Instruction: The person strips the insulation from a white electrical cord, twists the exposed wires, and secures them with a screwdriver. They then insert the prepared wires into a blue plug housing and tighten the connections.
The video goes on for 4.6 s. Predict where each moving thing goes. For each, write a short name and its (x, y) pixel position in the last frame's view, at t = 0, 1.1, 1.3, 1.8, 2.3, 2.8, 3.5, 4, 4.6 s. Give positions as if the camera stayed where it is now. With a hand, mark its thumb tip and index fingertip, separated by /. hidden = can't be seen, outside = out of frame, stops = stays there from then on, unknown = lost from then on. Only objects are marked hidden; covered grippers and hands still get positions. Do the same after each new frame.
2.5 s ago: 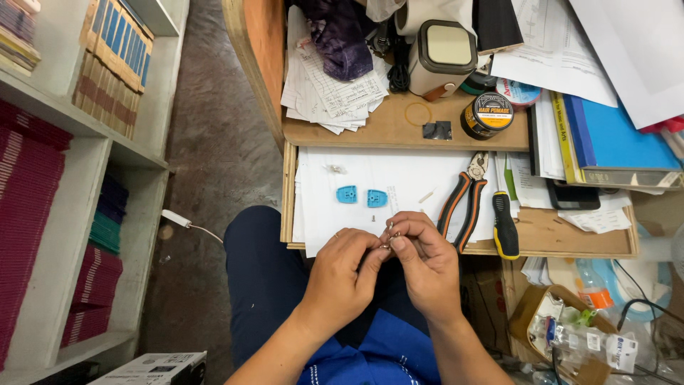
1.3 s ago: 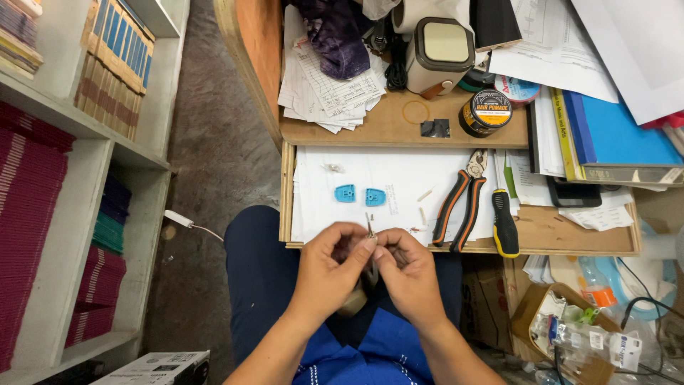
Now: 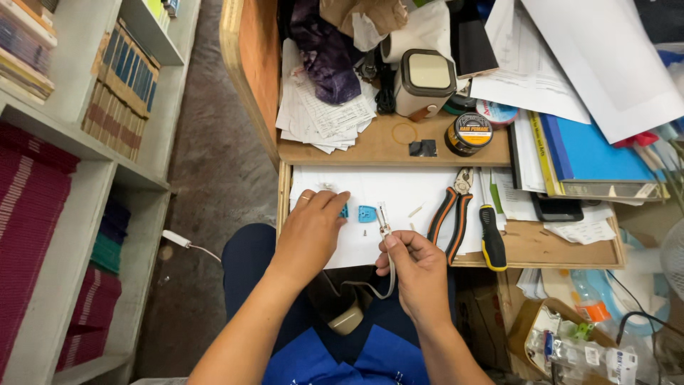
blue plug housing half: (343, 212) (373, 224) (372, 225) (373, 237) (372, 242) (371, 238) (379, 250) (392, 265) (390, 261)
white electrical cord with metal prongs: (389, 257) (380, 248) (379, 248) (377, 253) (377, 253) (377, 249) (382, 275) (382, 295) (379, 290)
left hand: (341, 221)/(347, 194) (367, 236)/(375, 210) (366, 235)/(375, 212) (366, 242)/(377, 222) (363, 250)/(379, 232) (379, 245)/(379, 229) (382, 258)/(380, 226) (399, 280)/(384, 265) (398, 273)/(384, 262)
right hand: (389, 238)/(385, 242) (384, 241)/(380, 247) (384, 242)/(380, 246) (379, 246)/(384, 257) (378, 251)/(382, 263) (380, 252)/(380, 262) (402, 253)/(394, 241) (403, 260)/(394, 256) (401, 255)/(389, 254)

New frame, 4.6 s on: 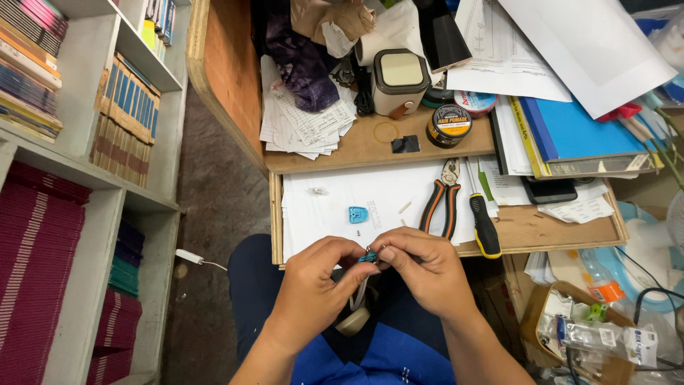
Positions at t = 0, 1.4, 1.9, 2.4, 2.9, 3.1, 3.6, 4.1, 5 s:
blue plug housing half: (368, 257) (362, 237) (359, 235) (356, 238) (356, 241) (355, 238) (352, 236) (361, 244) (368, 250)
white electrical cord with metal prongs: (361, 287) (368, 250) (365, 250) (362, 254) (363, 270) (362, 261) (363, 265) (368, 273) (372, 278)
left hand: (377, 268)/(363, 258) (367, 249)/(358, 232) (360, 246)/(354, 229) (358, 246)/(354, 232) (356, 248)/(357, 237) (354, 246)/(356, 234) (350, 244)/(352, 231) (361, 252)/(365, 237) (364, 260)/(372, 247)
right hand: (381, 250)/(370, 251) (379, 241)/(376, 241) (376, 240)/(375, 239) (373, 243)/(368, 241) (368, 243)/(363, 241) (368, 243)/(366, 239) (367, 244)/(359, 240) (373, 244)/(376, 214) (379, 245)/(374, 233)

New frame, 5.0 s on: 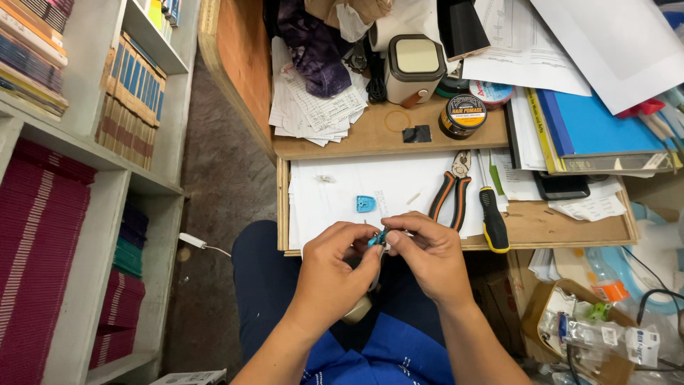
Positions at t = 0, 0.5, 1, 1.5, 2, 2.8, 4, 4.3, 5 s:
blue plug housing half: (376, 240) (375, 241) (375, 242) (372, 239) (372, 232) (371, 254) (345, 229) (347, 236) (339, 234)
white electrical cord with metal prongs: (379, 267) (377, 272) (376, 273) (376, 270) (368, 267) (373, 280) (359, 255) (361, 259) (341, 252)
left hand: (373, 249)/(381, 236) (375, 250)/(379, 234) (372, 251)/(378, 236) (372, 248)/(377, 232) (373, 239)/(370, 218) (369, 252)/(364, 240) (340, 223)/(342, 215) (343, 233)/(346, 224) (335, 234)/(339, 222)
right hand: (387, 235)/(383, 222) (387, 238)/(382, 228) (383, 240)/(380, 228) (379, 237)/(376, 225) (378, 229)/(374, 215) (371, 240)/(367, 231) (352, 249)/(352, 243) (355, 252)/(355, 252) (343, 249)/(344, 249)

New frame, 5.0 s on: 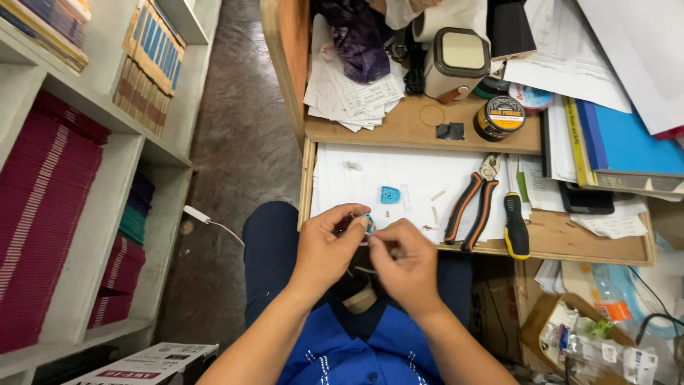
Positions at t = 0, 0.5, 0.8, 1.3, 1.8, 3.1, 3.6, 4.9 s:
blue plug housing half: (369, 224) (370, 226) (371, 235) (372, 226) (383, 229) (383, 238) (389, 239) (388, 232)
white electrical cord with metal prongs: (370, 242) (388, 276) (384, 282) (380, 243) (386, 243) (381, 253) (377, 276) (392, 251)
left hand: (365, 223)/(370, 211) (368, 223)/(373, 212) (367, 234)/(374, 224) (372, 220)/(373, 210) (379, 229)/(385, 217) (382, 239)/(390, 232) (387, 237)/(395, 230) (387, 227)/(395, 219)
right hand: (371, 239)/(373, 238) (371, 238)/(381, 222) (367, 247)/(374, 238) (374, 244)/(382, 232) (386, 244)/(387, 245) (382, 249)/(381, 253) (387, 248)/(386, 254) (394, 229)/(388, 240)

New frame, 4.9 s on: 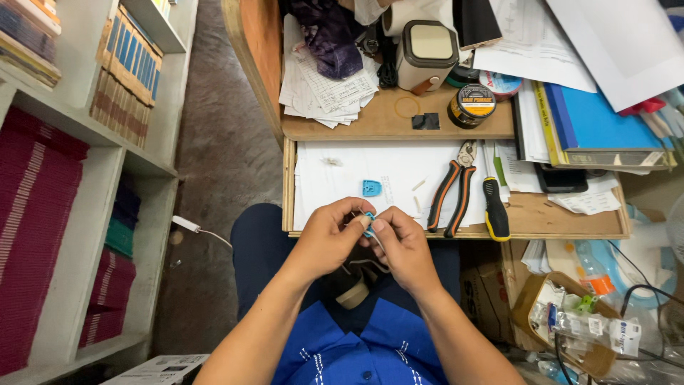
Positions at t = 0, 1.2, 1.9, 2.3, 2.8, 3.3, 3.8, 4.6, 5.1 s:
blue plug housing half: (369, 224) (372, 215) (354, 201) (364, 205) (360, 207) (344, 209) (332, 194) (341, 193) (353, 193)
white electrical cord with metal prongs: (374, 242) (373, 253) (360, 224) (364, 265) (368, 224) (355, 227) (354, 228) (362, 226) (367, 227)
left hand: (367, 218)/(374, 211) (380, 218)/(377, 212) (361, 202)/(360, 195) (374, 206)/(372, 199) (371, 208)/(371, 201) (351, 208)/(352, 202) (337, 192)/(337, 188) (349, 188)/(348, 181) (351, 188)/(350, 182)
right hand: (374, 220)/(370, 232) (389, 219)/(377, 231) (365, 219)/(365, 211) (375, 216)/(377, 217) (373, 218)/(372, 219) (354, 228)/(358, 219) (377, 199)/(370, 183) (374, 202)/(373, 180) (370, 208)/(375, 179)

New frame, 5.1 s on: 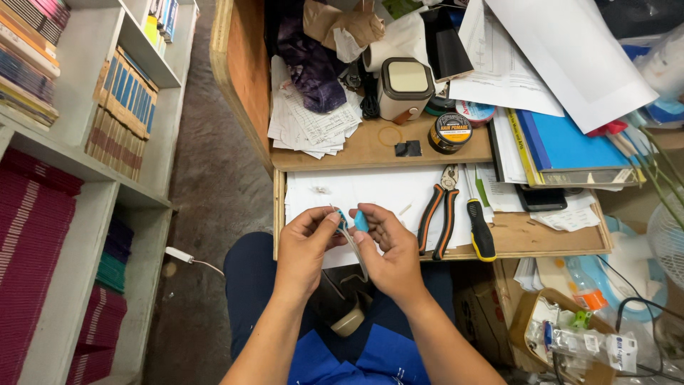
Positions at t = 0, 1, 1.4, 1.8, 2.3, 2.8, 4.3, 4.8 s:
blue plug housing half: (341, 219) (343, 219) (342, 221) (345, 223) (342, 228) (320, 222) (325, 239) (320, 238)
blue plug housing half: (360, 220) (349, 223) (349, 225) (348, 227) (345, 231) (325, 219) (326, 237) (321, 236)
white electrical cord with metal prongs: (356, 252) (346, 279) (348, 280) (348, 277) (350, 273) (336, 241) (339, 243) (333, 244)
left hand: (338, 215)/(338, 209) (336, 229)/(341, 208) (348, 235)/(343, 212) (350, 238)/(343, 214) (345, 237)/(343, 220) (317, 220)/(324, 207) (330, 237)/(332, 230) (324, 236)/(325, 228)
right hand: (357, 234)/(360, 205) (348, 234)/(357, 210) (352, 234)/(355, 214) (352, 236)/(356, 220) (347, 240)/(353, 224) (340, 248)/(341, 227) (343, 240)/(340, 244) (333, 246)/(329, 250)

